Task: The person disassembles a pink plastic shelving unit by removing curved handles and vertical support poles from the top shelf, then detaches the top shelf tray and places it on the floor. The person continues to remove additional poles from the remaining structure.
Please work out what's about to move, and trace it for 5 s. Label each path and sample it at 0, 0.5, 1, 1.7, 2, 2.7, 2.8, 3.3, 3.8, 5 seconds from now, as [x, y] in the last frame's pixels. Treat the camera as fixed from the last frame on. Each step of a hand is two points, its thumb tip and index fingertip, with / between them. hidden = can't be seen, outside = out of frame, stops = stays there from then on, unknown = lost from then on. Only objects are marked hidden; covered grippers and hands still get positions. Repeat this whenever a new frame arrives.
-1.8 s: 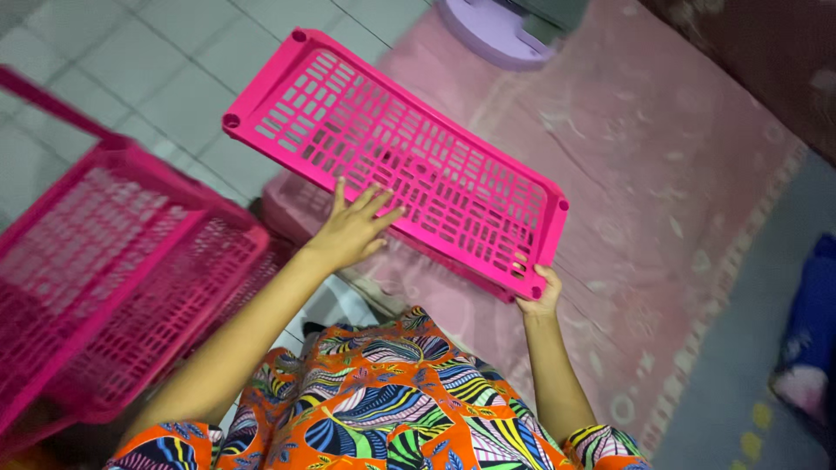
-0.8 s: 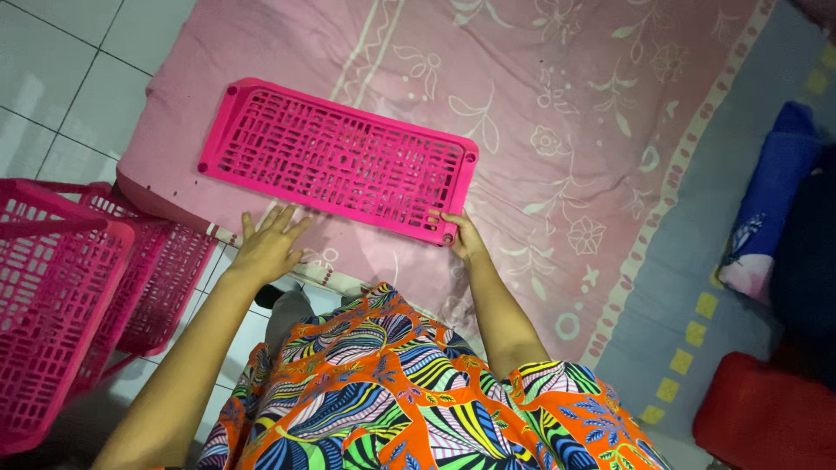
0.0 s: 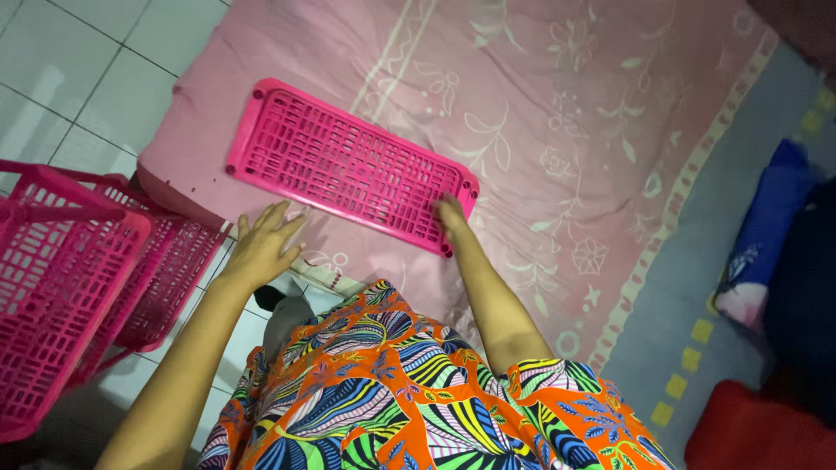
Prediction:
pink plastic support pole: [59, 213] [59, 213] [59, 213] outside outside outside outside outside outside outside
pink plastic support pole: [20, 167] [20, 167] [20, 167] [20, 167] [20, 167] [20, 167] [20, 167] [20, 167] outside outside
left hand: [299, 249]/[304, 217] [79, 242]/[65, 218] [104, 234]/[65, 195] [118, 209]/[111, 199] [124, 225]/[113, 215] [133, 233]/[121, 226] [132, 237]/[112, 224] [7, 247]/outside outside [17, 181]/[4, 177]
right hand: [430, 201]/[432, 189] [180, 178]/[161, 143] [37, 187]/[10, 112] [9, 217]/[34, 218] [20, 251]/[47, 239] [22, 272]/[26, 263] outside/[22, 243] outside outside outside

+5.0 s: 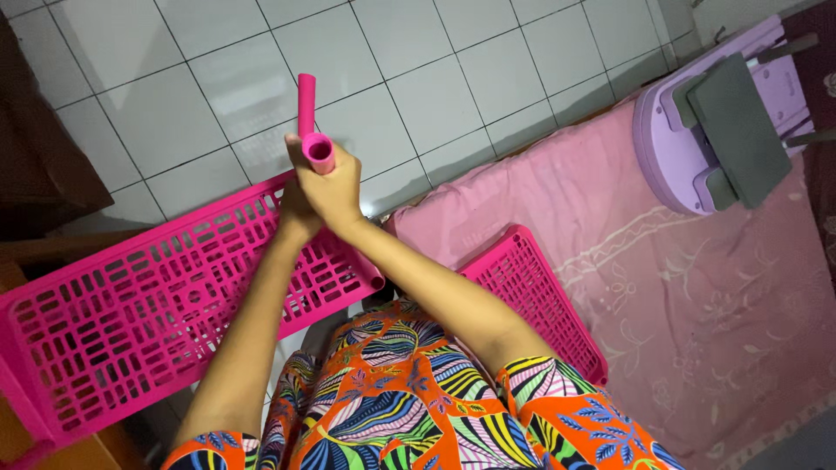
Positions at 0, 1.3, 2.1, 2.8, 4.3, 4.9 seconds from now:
pink plastic support pole: [306, 124] [155, 464] outside outside outside outside
pink plastic support pole: [321, 159] outside outside outside outside outside
pink plastic support pole: [26, 458] [26, 458] [26, 458] [26, 458] [26, 458] outside
left hand: [335, 191]/[325, 181] outside/[158, 418] outside outside [87, 425]/outside [72, 367]/[29, 361]
right hand: [291, 144]/[303, 164] [184, 412]/[174, 360] outside outside outside outside

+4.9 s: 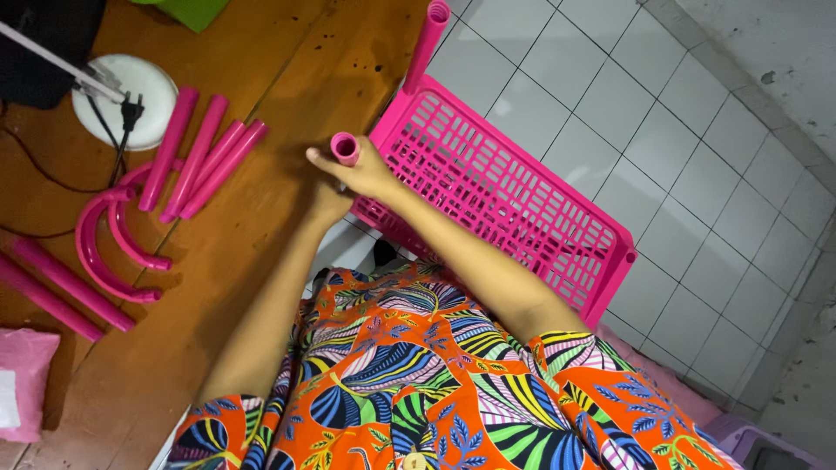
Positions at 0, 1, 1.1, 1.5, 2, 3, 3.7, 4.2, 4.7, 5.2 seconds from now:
pink plastic support pole: [346, 154] [341, 167] [336, 172] [337, 171] [302, 161] [381, 45] [393, 39] [388, 46] [388, 35] [327, 46]
pink plastic support pole: [425, 47] [425, 47] [425, 47] [425, 47] [425, 47] [408, 60] [417, 62] [421, 67] [445, 50] [395, 78]
left hand: [354, 181]/[351, 158] [342, 183]/[332, 170] [340, 181]/[334, 178] [339, 184]/[333, 179] [340, 183]/[325, 159] [388, 126]/[377, 119] [399, 124]/[388, 122] [387, 123]/[373, 120] [397, 134]/[386, 122] [366, 165]/[349, 145]
right hand: [312, 156]/[338, 167] [312, 157]/[333, 181] [309, 158]/[330, 181] [312, 159]/[330, 180] [296, 202]/[294, 150] [370, 65]/[380, 86] [376, 94]/[388, 93] [383, 75]/[387, 86] [392, 55]/[400, 84] [357, 77]/[360, 93]

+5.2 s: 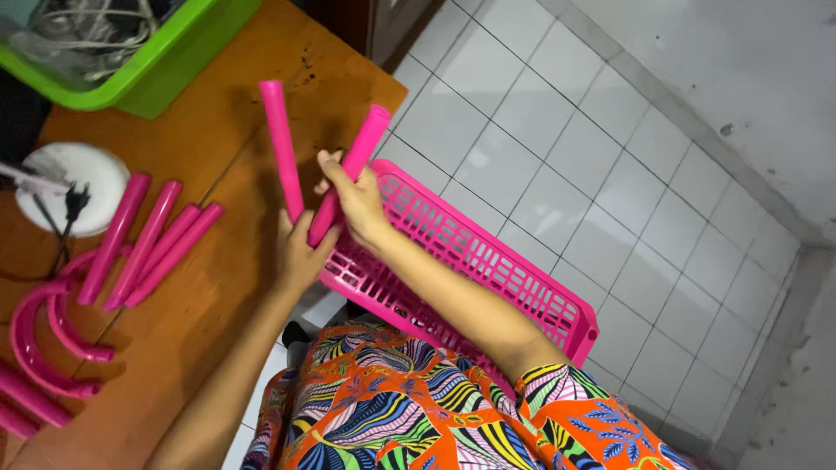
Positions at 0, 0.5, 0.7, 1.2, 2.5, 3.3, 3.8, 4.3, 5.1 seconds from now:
pink perforated shelf tray: [460, 274] [460, 274] [460, 274] [460, 274] [460, 274] [442, 270] [427, 272] [422, 270] [431, 268]
pink plastic support pole: [282, 150] [162, 251] [163, 320] [161, 325] [109, 315] stops
pink plastic support pole: [349, 175] [200, 266] [181, 324] [183, 323] [122, 324] stops
left hand: [337, 231]/[320, 213] [234, 309]/[206, 284] [203, 360]/[172, 321] [183, 356]/[170, 318] [233, 294]/[213, 260] [304, 260]/[301, 239] [289, 275]/[284, 239] [274, 273]/[271, 260] [284, 268]/[286, 248]
right hand: [323, 157]/[327, 169] [210, 265]/[218, 245] [216, 292]/[219, 269] [229, 299]/[224, 282] [307, 255]/[305, 231] [305, 277]/[288, 248] [296, 277]/[263, 244] [278, 275]/[275, 266] [276, 261]/[263, 215]

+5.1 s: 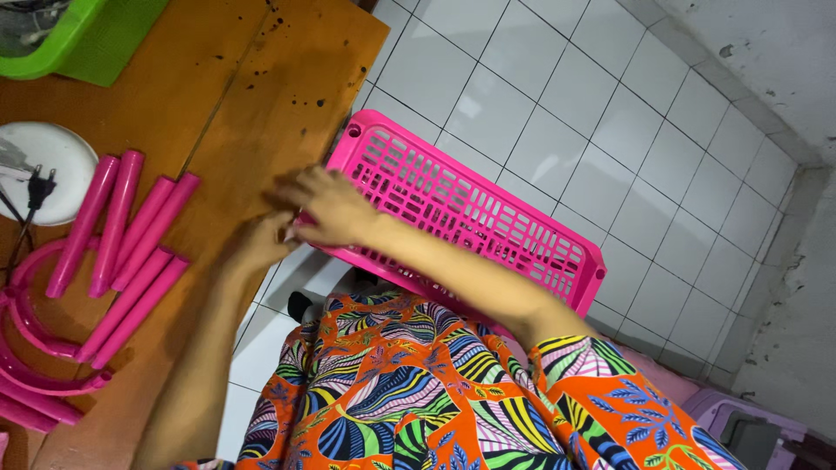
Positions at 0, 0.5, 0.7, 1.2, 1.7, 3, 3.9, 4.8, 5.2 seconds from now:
pink perforated shelf tray: [455, 228] [454, 231] [463, 220] [476, 205] [479, 203] [486, 233] [418, 203] [449, 212] [459, 204]
left hand: [300, 241]/[298, 219] [337, 155]/[343, 146] [354, 150]/[355, 138] [362, 157]/[374, 144] [364, 157]/[376, 145] [437, 158]/[449, 139] [546, 200]/[523, 191] [552, 203]/[527, 202] [566, 209]/[559, 187]
right hand: [296, 234]/[275, 187] [368, 151]/[357, 107] [375, 152]/[361, 112] [373, 144]/[360, 124] [378, 143]/[362, 126] [556, 199]/[572, 183] [545, 236]/[538, 208] [524, 236]/[522, 214] [533, 261]/[520, 255]

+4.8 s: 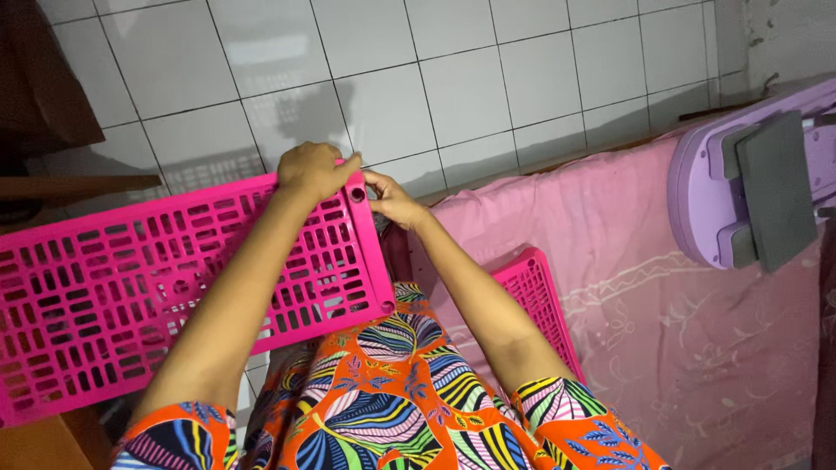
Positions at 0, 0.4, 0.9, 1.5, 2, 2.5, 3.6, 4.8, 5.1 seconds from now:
pink perforated shelf tray: [183, 287] [184, 275] [206, 246] [217, 178] [202, 154] [323, 133] [600, 272] [596, 258] [595, 268]
left hand: [358, 158]/[338, 162] [358, 179]/[345, 145] [353, 287]/[391, 249] [270, 241]/[296, 199] [232, 207]/[262, 169] [363, 248]/[365, 183] [542, 305]/[547, 271] [554, 301]/[549, 270] [528, 274]/[527, 242]
right hand: [354, 205]/[343, 175] [381, 225]/[373, 215] [398, 279]/[389, 257] [418, 215]/[411, 191] [419, 171]/[407, 149] [527, 248]/[510, 217] [643, 395]/[639, 376] [625, 334]/[641, 323] [578, 277]/[586, 256]

